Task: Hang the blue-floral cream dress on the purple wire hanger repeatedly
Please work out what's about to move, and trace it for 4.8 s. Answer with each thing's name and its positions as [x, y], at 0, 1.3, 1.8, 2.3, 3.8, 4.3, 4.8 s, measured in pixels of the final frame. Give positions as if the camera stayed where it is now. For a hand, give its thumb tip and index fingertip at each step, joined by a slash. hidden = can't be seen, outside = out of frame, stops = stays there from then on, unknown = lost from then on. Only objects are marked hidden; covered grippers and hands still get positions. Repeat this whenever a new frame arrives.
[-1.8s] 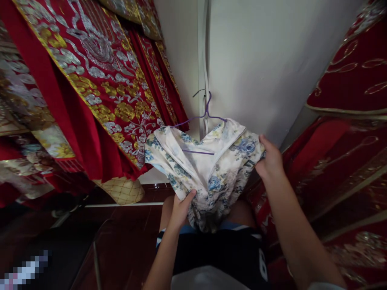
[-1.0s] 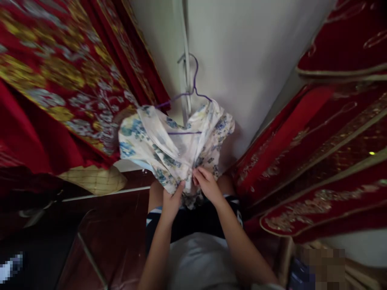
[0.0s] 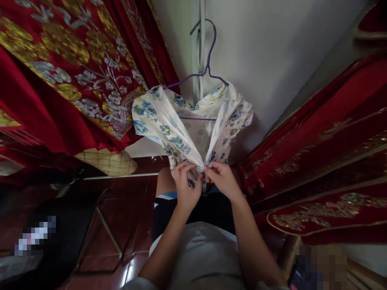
blue-floral cream dress: [193, 141] [205, 142] [201, 139] [205, 143] [200, 173] [199, 171] [198, 177]
left hand: [199, 175]/[194, 166] [207, 110]/[209, 103] [152, 67]/[157, 78] [158, 135]/[159, 140] [188, 150]/[190, 156] [193, 150]/[198, 152] unknown
right hand: [204, 171]/[207, 176] [220, 90]/[217, 106] [209, 130]/[209, 140] [206, 151]/[207, 158] unknown

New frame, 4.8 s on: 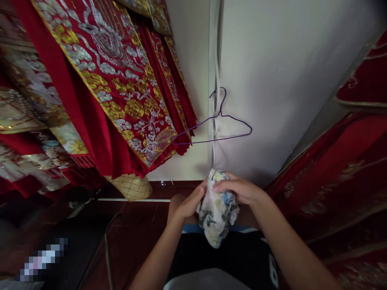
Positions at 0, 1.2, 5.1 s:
blue-floral cream dress: [216, 208] [216, 183] [206, 176]
purple wire hanger: [218, 126] [232, 131] [217, 122]
right hand: [212, 187]/[212, 181] [243, 160]/[243, 162] [221, 190]/[224, 198]

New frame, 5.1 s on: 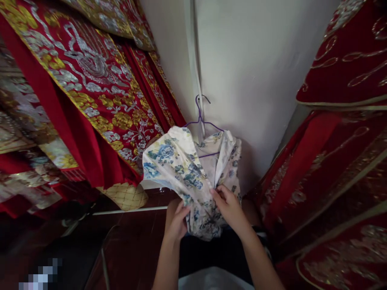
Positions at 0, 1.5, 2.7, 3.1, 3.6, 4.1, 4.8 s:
blue-floral cream dress: [197, 179] [200, 168] [214, 172] [224, 193] [219, 223] [226, 199] [204, 187]
purple wire hanger: [201, 127] [201, 127] [201, 127] [201, 127] [201, 127] [201, 127] [206, 136]
left hand: [191, 202]/[193, 199] [210, 187]/[213, 188] [181, 176]/[181, 179] [210, 184]/[213, 189] [214, 189]/[225, 189] unknown
right hand: [211, 191]/[214, 198] [209, 138]/[206, 140] [217, 184]/[219, 191] [229, 204]/[232, 209] [222, 200]/[217, 204] [238, 176]/[234, 172] [225, 157]/[228, 161]

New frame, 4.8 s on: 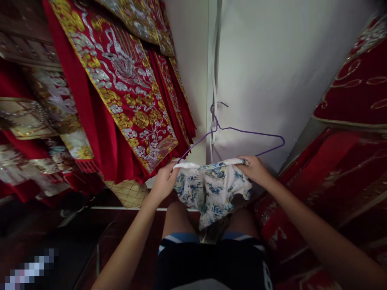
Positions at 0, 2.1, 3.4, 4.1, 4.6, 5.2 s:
blue-floral cream dress: [212, 192] [221, 166] [217, 178] [217, 186] [212, 180] [211, 179]
purple wire hanger: [221, 141] [216, 117] [233, 127] [218, 136] [222, 136] [222, 136]
left hand: [178, 166]/[183, 168] [170, 142]/[177, 143] unknown
right hand: [234, 164]/[236, 168] [282, 113]/[265, 118] [278, 150]/[275, 154] [277, 171]/[276, 168] [224, 194]/[227, 208] [227, 193]/[225, 202]

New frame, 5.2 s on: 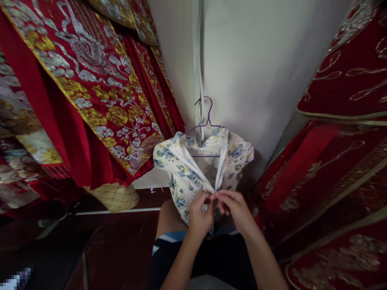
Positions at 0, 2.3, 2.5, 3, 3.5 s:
blue-floral cream dress: [201, 177] [220, 211] [211, 214] [224, 202] [196, 186]
left hand: [213, 200]/[214, 204] [220, 190]/[221, 192] [212, 187]/[214, 188] [196, 210]/[186, 220] [167, 182]/[166, 186]

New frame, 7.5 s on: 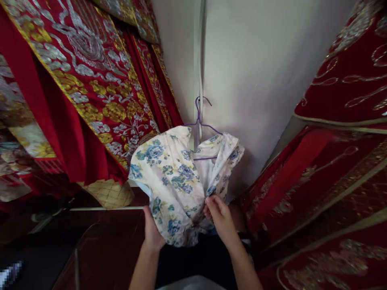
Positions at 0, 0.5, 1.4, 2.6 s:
blue-floral cream dress: [184, 184] [187, 180] [193, 180] [195, 178]
right hand: [206, 197]/[206, 204] [204, 196]/[204, 201] [213, 200]/[211, 208] [201, 202]/[204, 206]

